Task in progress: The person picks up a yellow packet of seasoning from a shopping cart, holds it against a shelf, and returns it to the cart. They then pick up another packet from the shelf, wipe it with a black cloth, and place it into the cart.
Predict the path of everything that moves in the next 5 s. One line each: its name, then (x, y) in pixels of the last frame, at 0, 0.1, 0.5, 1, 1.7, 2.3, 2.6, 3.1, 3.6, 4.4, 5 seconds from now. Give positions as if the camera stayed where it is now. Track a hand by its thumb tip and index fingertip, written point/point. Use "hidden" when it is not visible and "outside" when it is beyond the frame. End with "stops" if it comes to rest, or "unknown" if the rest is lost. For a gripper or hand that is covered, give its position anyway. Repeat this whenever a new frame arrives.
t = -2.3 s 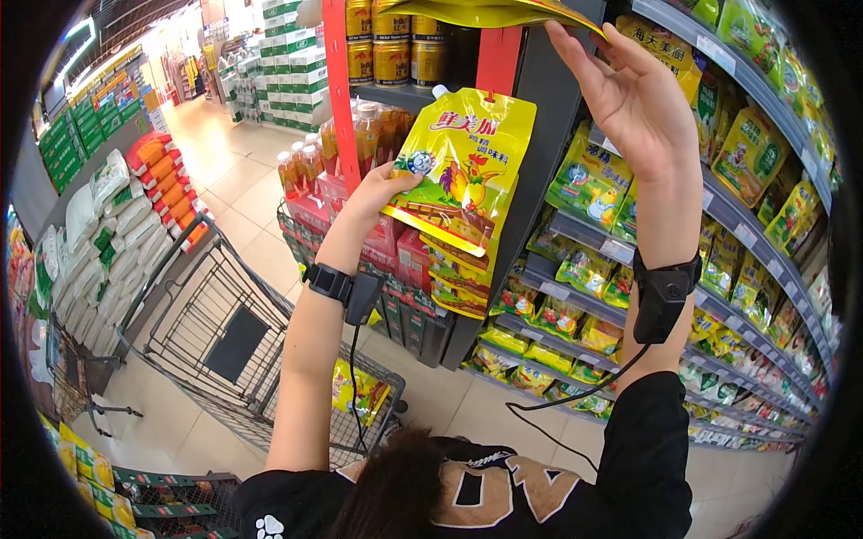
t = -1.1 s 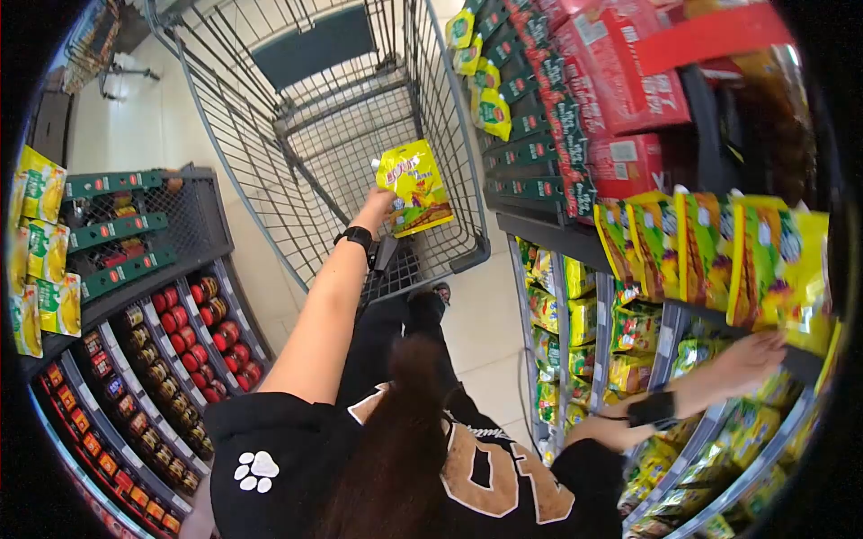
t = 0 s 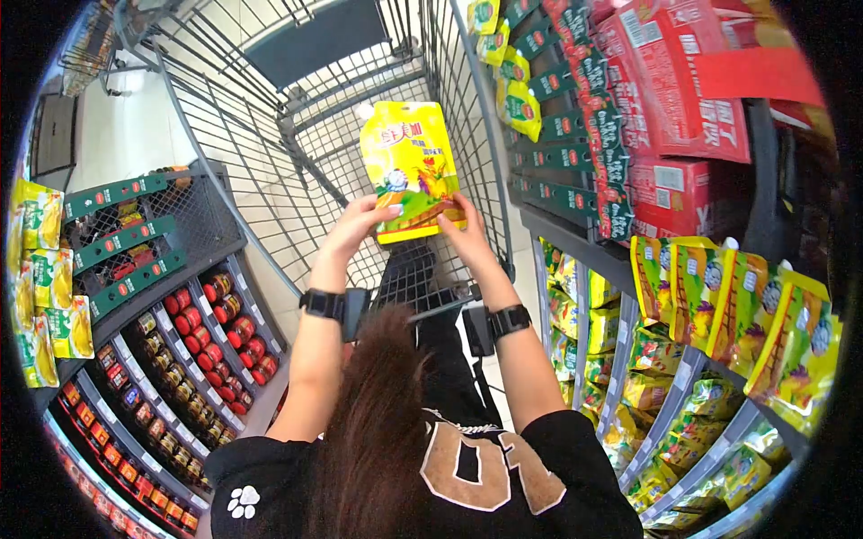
yellow spouted seasoning packet with rooster: (411, 170) (412, 173) (615, 324) (672, 470) (680, 522) hidden hidden hidden hidden hidden hidden
left hand: (397, 211)/(402, 205) (388, 236)/(396, 223) (523, 399)/(535, 371) (649, 481)/(669, 462) unknown
right hand: (439, 221)/(458, 194) (451, 225)/(472, 195) (581, 383)/(591, 349) (629, 468)/(647, 451) (642, 509)/(653, 495) unknown

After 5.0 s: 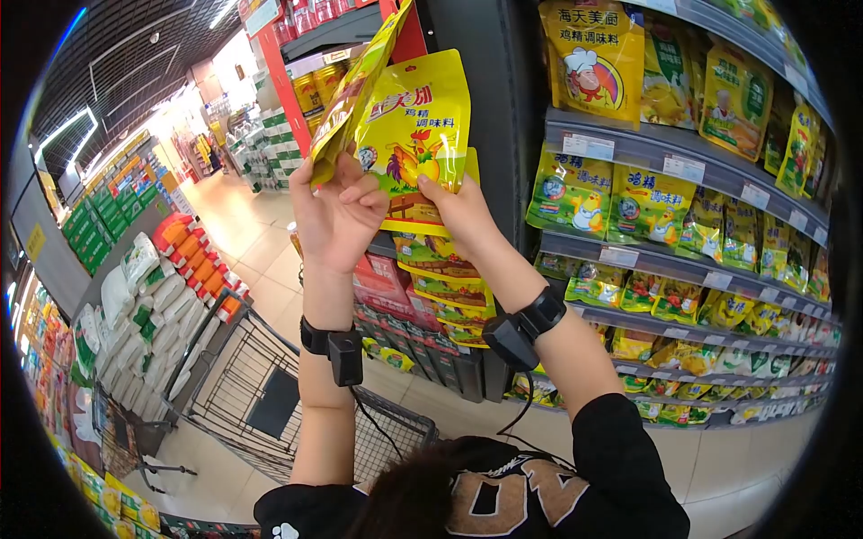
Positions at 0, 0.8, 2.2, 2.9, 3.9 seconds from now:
yellow spouted seasoning packet with rooster: (415, 139) (427, 161) (491, 144) (418, 140) (468, 137)
left hand: (308, 164)/(354, 139) (301, 162)/(346, 140) (277, 148)/(322, 123) (282, 150)/(328, 127) (279, 154)/(319, 140)
right hand: (419, 180)/(418, 170) (431, 219)/(436, 201) (507, 208)/(510, 198) (426, 179)/(427, 170) (469, 203)/(477, 192)

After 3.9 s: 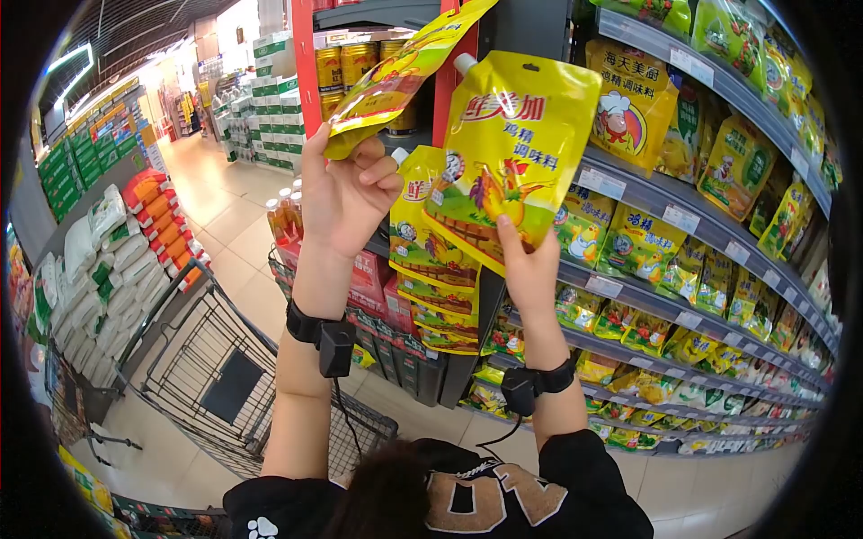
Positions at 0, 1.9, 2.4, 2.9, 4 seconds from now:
yellow spouted seasoning packet with rooster: (512, 155) (481, 167) (470, 156) (481, 171) (469, 160)
left hand: (322, 126)/(373, 122) (412, 86)/(419, 69) unknown
right hand: (503, 220)/(508, 210) (496, 217)/(495, 203) (476, 202)/(473, 192) (490, 219)/(488, 206) (472, 199)/(469, 189)

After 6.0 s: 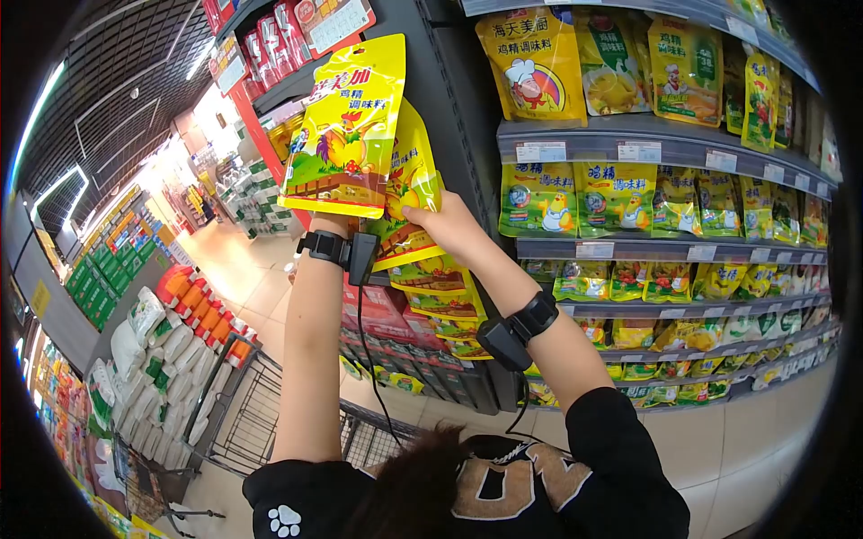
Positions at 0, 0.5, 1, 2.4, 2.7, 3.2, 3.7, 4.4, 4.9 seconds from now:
yellow spouted seasoning packet with rooster: (409, 186) (402, 207) (404, 215) (414, 224) stops
yellow spouted seasoning packet with rooster: hidden (348, 315) (398, 339) (343, 311) (355, 179) (367, 118) (361, 122) (378, 132) (378, 132)
gray wire shopping cart: (272, 420) (272, 420) (272, 420) (272, 420) (272, 420) (272, 420) (272, 420) (272, 420) (338, 454)
right hand: (406, 211)/(405, 201) (389, 298)/(396, 269) (396, 294)/(405, 274) (404, 257)/(424, 219) (375, 240)/(383, 219) (376, 150)/(388, 140) (361, 152)/(373, 139) (532, 389)/(531, 381) (511, 401)/(509, 399)

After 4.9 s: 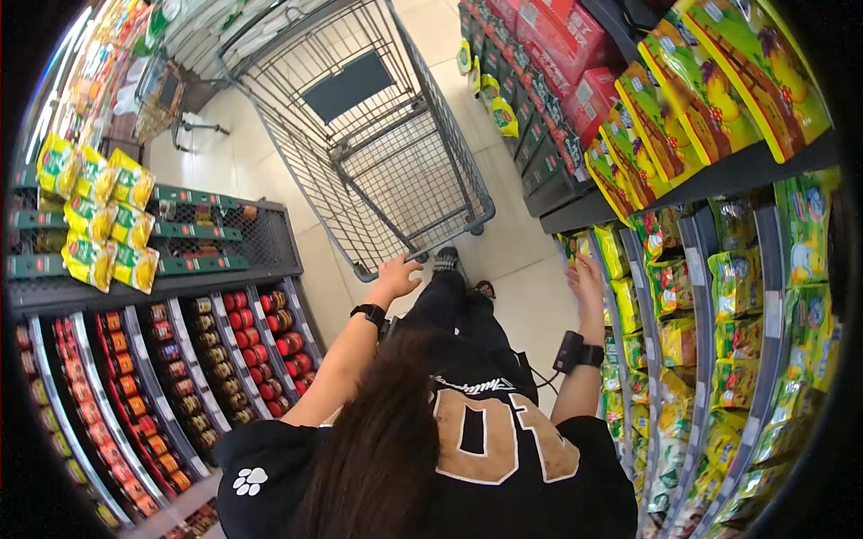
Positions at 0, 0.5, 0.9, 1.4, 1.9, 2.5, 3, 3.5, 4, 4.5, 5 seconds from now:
gray wire shopping cart: (378, 141) (365, 147) (355, 129) (343, 115) (331, 112) (352, 145) (363, 226) (372, 347) (394, 434) (468, 428) (547, 527)
black and yellow cloth: (628, 6) (628, 6) (628, 6) outside (577, 2) (506, 451) (481, 474) (424, 495) (459, 495) (534, 485) (710, 505)
left hand: (421, 282)/(422, 268) (412, 268)/(411, 252) (416, 267)/(420, 254) (425, 269)/(429, 261) (433, 264)/(437, 258) (411, 275)/(411, 265) (419, 302)/(406, 265) (423, 358)/(426, 337) (472, 399)/(482, 373) (519, 405)/(514, 384) (582, 381)/(591, 365)
right hand: (579, 263)/(578, 256) (476, 247)/(474, 222) (473, 203)/(482, 176) outside (562, 19)/(574, 15) (515, 462)/(519, 447) (485, 481)/(483, 471) (429, 499)/(427, 495) (463, 497)/(464, 490) (537, 486)/(542, 480) (692, 529)/(706, 524)

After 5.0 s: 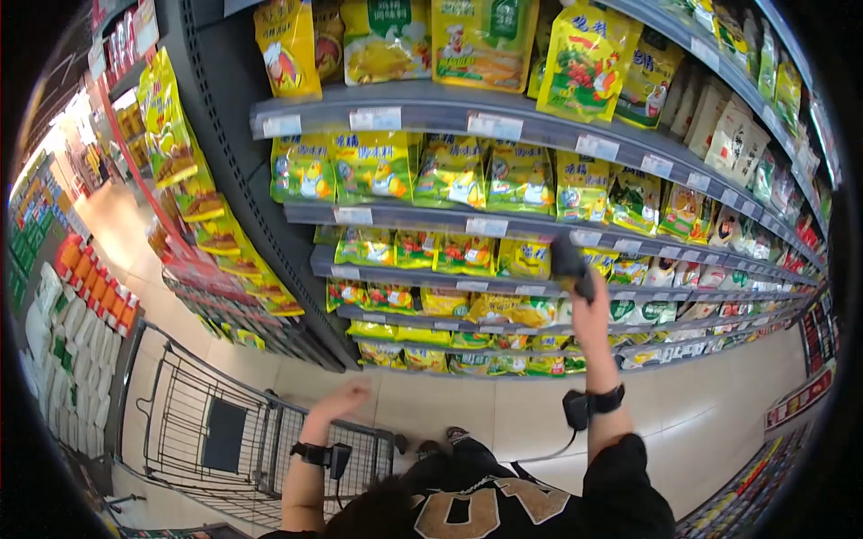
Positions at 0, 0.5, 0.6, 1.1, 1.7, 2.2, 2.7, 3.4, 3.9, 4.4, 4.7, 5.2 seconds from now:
black and yellow cloth: (570, 264) (444, 86) (450, 87) (450, 87) (450, 87) (450, 87) (450, 87) (450, 87) (450, 87) (450, 87) (438, 88) (250, 475)
yellow-green seasoning packet with blue lettering: (374, 166) (374, 166) (374, 166) (371, 164) (375, 166) (384, 167) (393, 165) (460, 171) (458, 244) (359, 315) (299, 366) (230, 427)
left hand: (366, 396)/(368, 385) (394, 520)/outside outside (495, 446)/(497, 454) (356, 319)/(349, 299) (371, 332)/(368, 313) (370, 336)/(368, 317) (371, 336)/(368, 318) (395, 322)/(397, 300) (370, 371)/(343, 344) (327, 420)/(294, 395) (273, 478)/(241, 464)
right hand: (575, 287)/(580, 265) (435, 112)/(452, 80) (408, 174)/(421, 150) (391, 175)/(408, 168) (394, 185)/(407, 176) (393, 197)/(408, 185) (415, 176)/(424, 178) (490, 186)/(494, 187) (505, 251)/(504, 250) (464, 169)/(473, 128) (465, 95)/(458, 68) (280, 492)/(255, 490)

